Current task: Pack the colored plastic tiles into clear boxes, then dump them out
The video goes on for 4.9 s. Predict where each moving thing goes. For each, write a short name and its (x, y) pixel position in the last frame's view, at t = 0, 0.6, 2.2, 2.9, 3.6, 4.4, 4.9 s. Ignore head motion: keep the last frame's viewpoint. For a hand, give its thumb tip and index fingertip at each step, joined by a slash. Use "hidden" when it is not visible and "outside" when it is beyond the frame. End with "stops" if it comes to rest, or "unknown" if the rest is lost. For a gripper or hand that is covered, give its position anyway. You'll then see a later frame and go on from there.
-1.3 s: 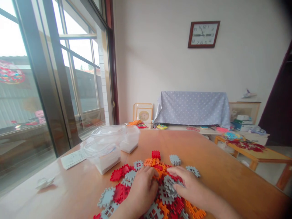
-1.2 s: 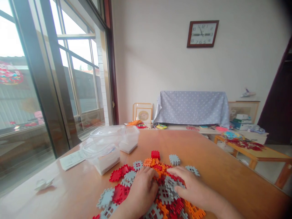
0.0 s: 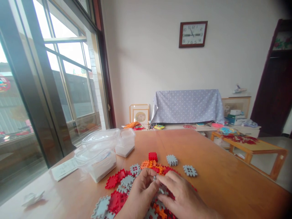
gray plastic window tile: (160, 185) (162, 190) (190, 169) (190, 172) stops
gray plastic window tile: (162, 199) (162, 199) (162, 199) (162, 199) (164, 177) (160, 175) (162, 185)
left hand: (160, 180)/(158, 179) (160, 184)/(157, 175) (155, 177)/(154, 178) (150, 183)/(154, 181) (157, 177)/(156, 181) (159, 180)/(159, 182) (158, 187)/(159, 188)
right hand: (163, 195)/(157, 185) (170, 202)/(158, 177) (191, 173)/(188, 162) (176, 209)/(171, 191) (167, 189)/(167, 177) (165, 179)/(164, 180) (171, 197)/(161, 174)

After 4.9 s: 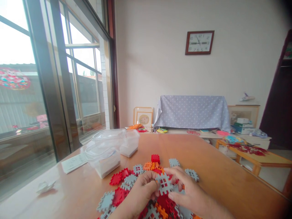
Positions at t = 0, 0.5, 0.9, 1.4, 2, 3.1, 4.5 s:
gray plastic window tile: (165, 184) (166, 185) (172, 179) (192, 170) (191, 172) stops
gray plastic window tile: (152, 214) (152, 214) (152, 214) (152, 214) (152, 214) (156, 211) (163, 179)
left hand: (161, 186)/(162, 186) (162, 186)/(163, 185) (161, 183)/(161, 178) (157, 173)/(155, 171) (157, 172)/(155, 171) (152, 171)/(151, 170) (161, 177)/(157, 178)
right hand: (173, 196)/(164, 173) (175, 198)/(166, 176) (181, 188)/(174, 173) (196, 176)/(194, 166) (195, 176)/(194, 165) outside/(153, 205) (168, 179)/(162, 172)

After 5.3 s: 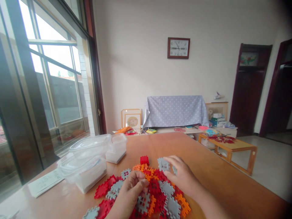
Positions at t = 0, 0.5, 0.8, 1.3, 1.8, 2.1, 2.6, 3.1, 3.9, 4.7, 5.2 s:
gray plastic window tile: (164, 164) (178, 167) (178, 168) (178, 169) (178, 170) (178, 170) (178, 170) (178, 170) hidden hidden hidden
gray plastic window tile: (143, 203) (143, 203) (143, 203) (143, 203) (143, 203) (142, 206) (149, 184) (151, 188) (178, 164) (178, 168) (178, 167)
left hand: (148, 180)/(145, 180) (145, 178)/(142, 179) (144, 176)/(142, 178) (142, 185)/(143, 183) (144, 184)/(143, 182) (145, 183)/(144, 182) (146, 178)/(144, 176) (149, 181)/(147, 180) (147, 177)/(146, 175) (143, 176)/(142, 176) (142, 175)/(141, 175)
right hand: (169, 172)/(164, 159) (182, 171)/(179, 163) (182, 173)/(178, 165) (165, 178)/(163, 174) (151, 216)/(147, 197) outside/(145, 197) (156, 193)/(150, 178) (154, 198)/(147, 178) (178, 169)/(173, 158) (184, 172)/(176, 163) (184, 170)/(176, 163)

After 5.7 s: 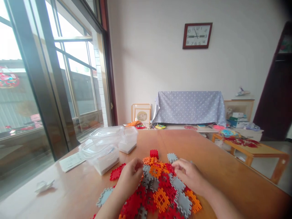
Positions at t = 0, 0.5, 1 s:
left hand: (141, 169)/(143, 168) (136, 174)/(140, 172) (136, 188)/(140, 179)
right hand: (178, 170)/(173, 169) (167, 184)/(165, 185) (165, 181)/(163, 183)

